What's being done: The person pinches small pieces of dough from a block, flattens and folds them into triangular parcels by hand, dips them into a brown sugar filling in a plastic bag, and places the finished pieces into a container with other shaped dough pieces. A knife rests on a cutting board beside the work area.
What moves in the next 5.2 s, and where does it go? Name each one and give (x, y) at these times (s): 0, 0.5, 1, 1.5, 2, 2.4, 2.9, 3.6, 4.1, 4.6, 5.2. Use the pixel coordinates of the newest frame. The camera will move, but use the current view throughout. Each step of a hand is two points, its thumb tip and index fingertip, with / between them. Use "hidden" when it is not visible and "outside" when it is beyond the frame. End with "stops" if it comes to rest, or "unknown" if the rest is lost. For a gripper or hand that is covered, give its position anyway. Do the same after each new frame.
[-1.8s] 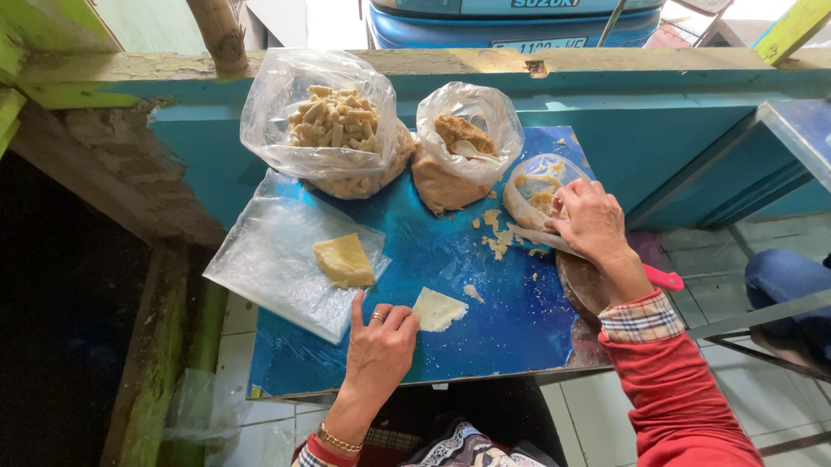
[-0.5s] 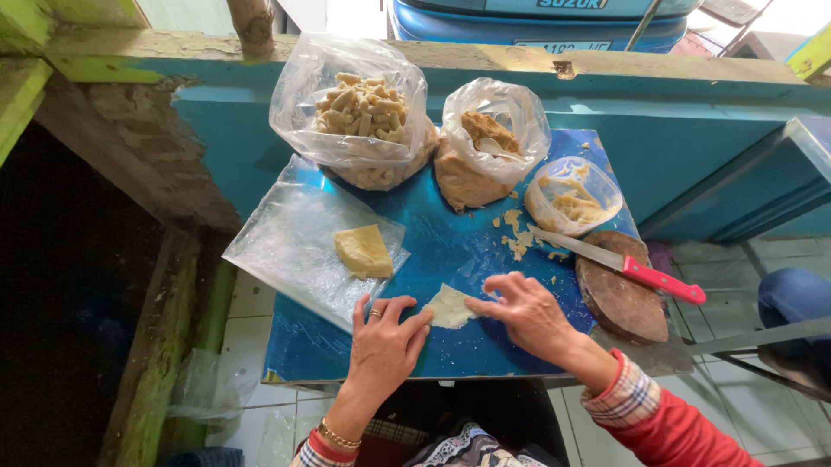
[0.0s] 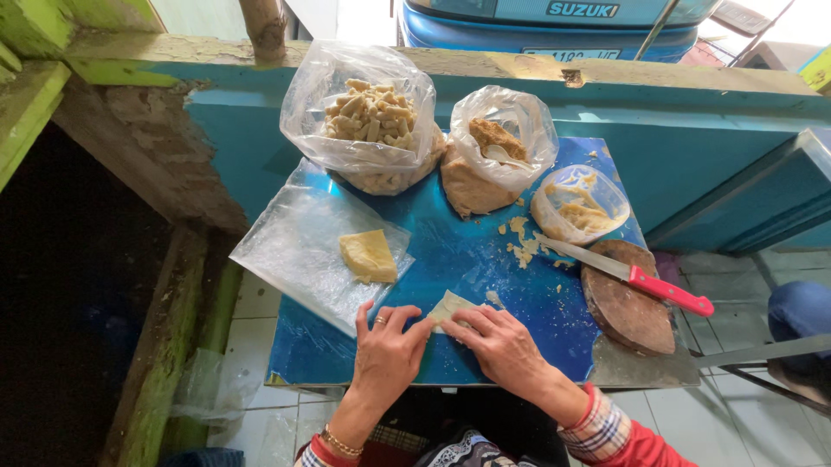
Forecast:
thin pale dough wrapper: (449, 310) (445, 316) (455, 335) stops
small white plastic spoon: (506, 158) (506, 158) (506, 158) (506, 158) (515, 154) (519, 152) (527, 153) (496, 305) (477, 329) (500, 282) (526, 156)
left hand: (422, 333)/(429, 321) (435, 350)/(429, 327) (431, 347)/(426, 346) (425, 351)/(422, 352) (427, 349)/(423, 348) (423, 338)/(422, 337) (429, 348)/(423, 344) (430, 338)/(429, 330) (435, 347)/(435, 330) (430, 357)/(420, 349) (434, 353)/(425, 346)
right hand: (469, 340)/(445, 319) (465, 345)/(440, 319) (491, 360)/(472, 348) (534, 210)/(529, 199) (508, 155)/(512, 159) (538, 145)/(534, 151) (548, 151)/(546, 159) (513, 301)/(513, 301) (496, 331)/(491, 321) (523, 281)/(518, 282) (505, 243)/(504, 248)

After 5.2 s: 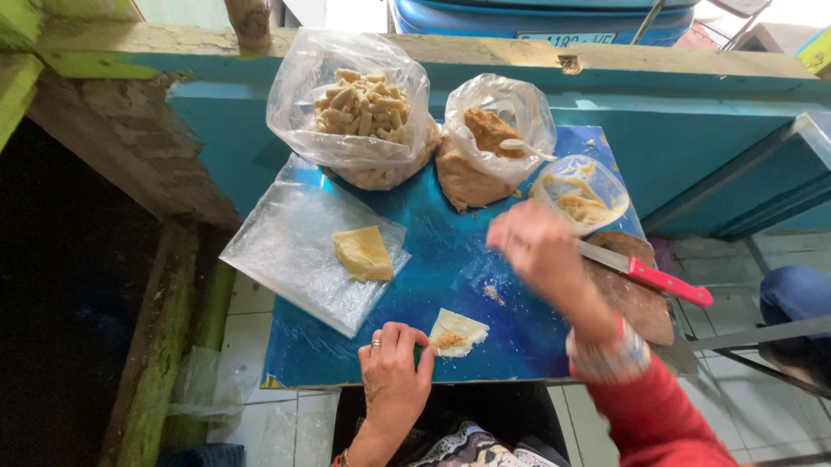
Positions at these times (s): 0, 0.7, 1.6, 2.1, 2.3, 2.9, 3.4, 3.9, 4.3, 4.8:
thin pale dough wrapper: (456, 333) (451, 333) (451, 330) (452, 327) (450, 329) (453, 329) (462, 336) (464, 331) (457, 324) (450, 316)
left hand: (432, 349)/(423, 343) (446, 347)/(442, 335) (447, 359)/(448, 345) (448, 340)/(446, 339) (449, 349)/(445, 343) (448, 346)/(445, 344) (453, 340)/(447, 342) (453, 343)/(454, 341) (456, 339)/(458, 332) (442, 321)/(444, 306)
right hand: (502, 237)/(502, 242) (461, 342)/(465, 327) (461, 355)/(459, 338) (462, 342)/(463, 336) (461, 342)/(463, 339) (462, 345)/(461, 338) (467, 350)/(470, 340) (466, 344)/(470, 328) (468, 335)/(464, 327) (453, 339)/(454, 299)

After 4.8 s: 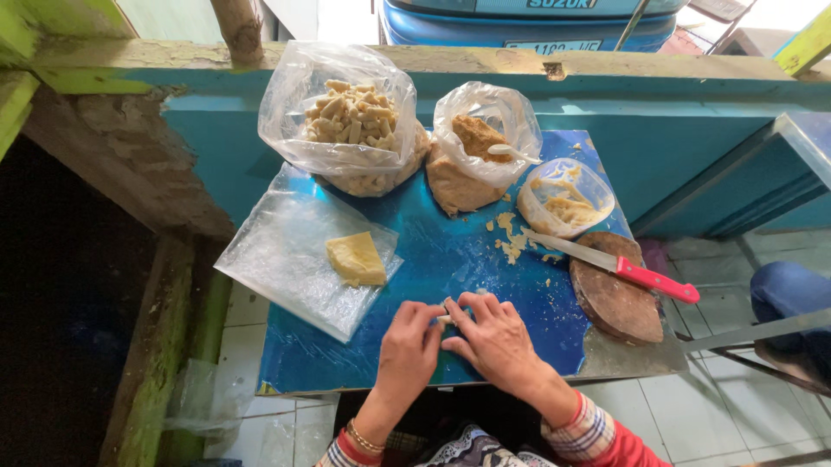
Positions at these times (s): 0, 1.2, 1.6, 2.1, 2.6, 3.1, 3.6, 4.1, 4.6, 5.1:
thin pale dough wrapper: hidden (360, 252) (429, 222) (453, 299) (454, 296) (461, 298) (460, 298) (452, 298) (460, 299) (462, 298)
left hand: (437, 324)/(438, 309) (354, 283)/(353, 263) (366, 284)/(365, 263) (432, 325)/(440, 311) (440, 323)/(450, 298) (441, 324)/(447, 301) (437, 312)/(445, 303) (428, 323)/(444, 300) stops
right hand: (449, 342)/(448, 302) (369, 247)/(369, 242) (445, 213)/(436, 209) (482, 315)/(468, 293) (486, 315)/(456, 297) (550, 229)/(559, 207) (579, 237)/(571, 224) (456, 317)/(440, 277) (477, 286)/(457, 253) (533, 251)/(539, 222)

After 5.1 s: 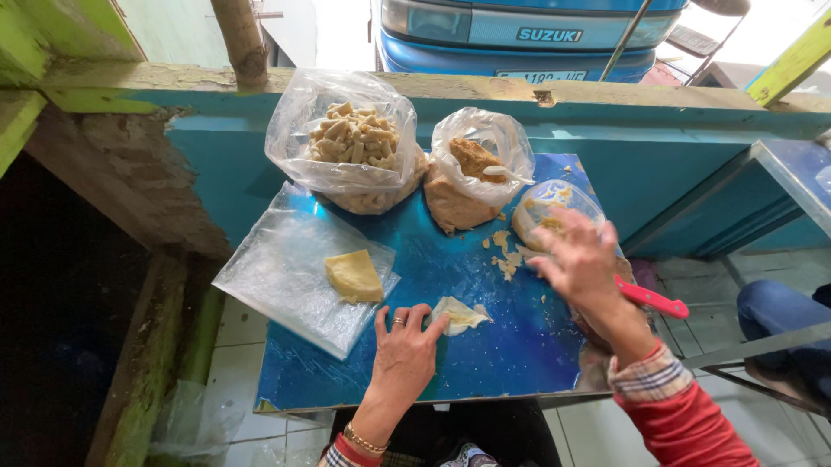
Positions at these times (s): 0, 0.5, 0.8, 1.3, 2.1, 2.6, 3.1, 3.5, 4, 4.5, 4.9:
small white plastic spoon: (506, 173) (506, 173) (506, 173) (506, 173) (496, 170) (490, 169) (501, 166) (488, 256) (463, 312) (473, 290) (483, 154)
left hand: (428, 338)/(444, 317) (429, 339)/(445, 319) (430, 342)/(446, 319) (433, 342)/(447, 320) (430, 335)/(430, 317) (436, 320)/(427, 315) (434, 321)/(425, 314) (432, 317)/(425, 313) (432, 314)/(428, 305) (432, 316)/(430, 306) (448, 319)/(448, 305)
right hand: (528, 269)/(533, 240) (562, 248)/(559, 233) (484, 308)/(450, 291) (490, 311)/(451, 302) (495, 173)/(490, 174) (492, 168)/(494, 166) (507, 162)/(508, 161) (500, 252)/(496, 250) (487, 314)/(472, 300) (485, 286)/(479, 281) (489, 148)/(485, 145)

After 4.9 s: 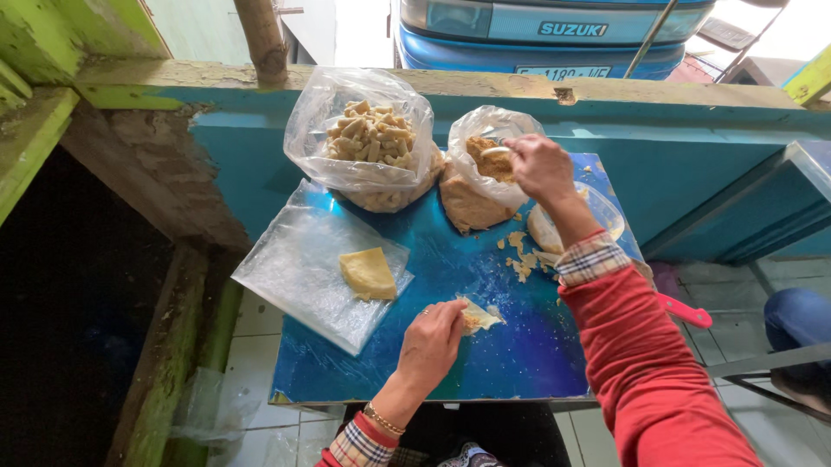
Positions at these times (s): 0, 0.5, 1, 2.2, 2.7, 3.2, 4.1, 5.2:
thin pale dough wrapper: (476, 317) (471, 317) (466, 314) (460, 308) (461, 313) (459, 312) (464, 299) hidden
small white plastic spoon: (500, 153) (501, 172) stops
left hand: (460, 318)/(461, 305) (452, 315)/(453, 301) (457, 318)/(461, 296) (450, 308)/(447, 309) (452, 316)/(450, 315) (455, 312)/(452, 313) (451, 306)/(453, 304) (351, 296)/(336, 274)
right hand: (507, 147)/(502, 143) (492, 321)/(496, 312) (475, 325)/(475, 301) (461, 314)/(462, 310) (464, 319)/(467, 316) (465, 309)/(467, 303) (478, 305)/(466, 296) (367, 283)/(374, 265)

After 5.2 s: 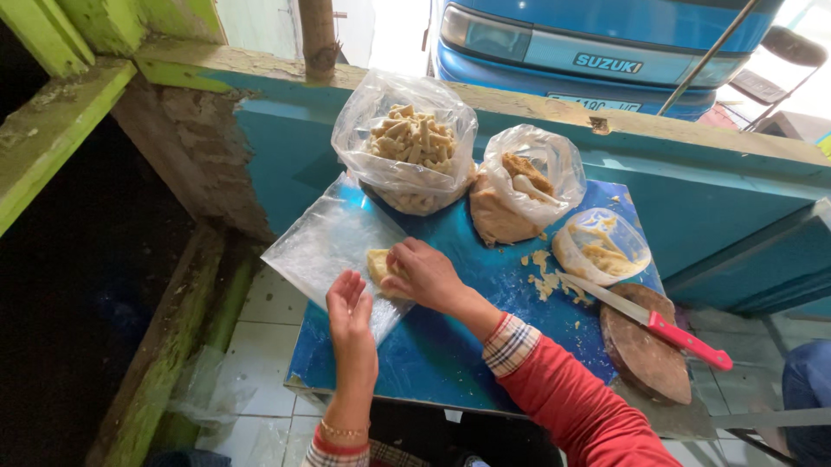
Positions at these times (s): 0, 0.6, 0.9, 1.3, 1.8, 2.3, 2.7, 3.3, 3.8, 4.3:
thin pale dough wrapper: (383, 263) (433, 241) (479, 320) (485, 326) (487, 327) stops
left hand: (367, 293)/(355, 269) (392, 299)/(392, 271) (461, 345)/(468, 325) (471, 362)/(479, 343) (470, 363)/(481, 346) (473, 363)/(480, 347) (476, 362)/(481, 348) (474, 364)/(481, 349) (478, 372)/(480, 353) (480, 352)/(477, 352)
right hand: (383, 283)/(392, 266) (444, 241)/(438, 239) (500, 351)/(486, 332) (579, 279)/(583, 257) (580, 274)/(584, 255) (510, 322)/(493, 293) (509, 317)/(495, 290) (581, 275)/(586, 266) (533, 194)/(535, 200) (539, 185)/(526, 172)

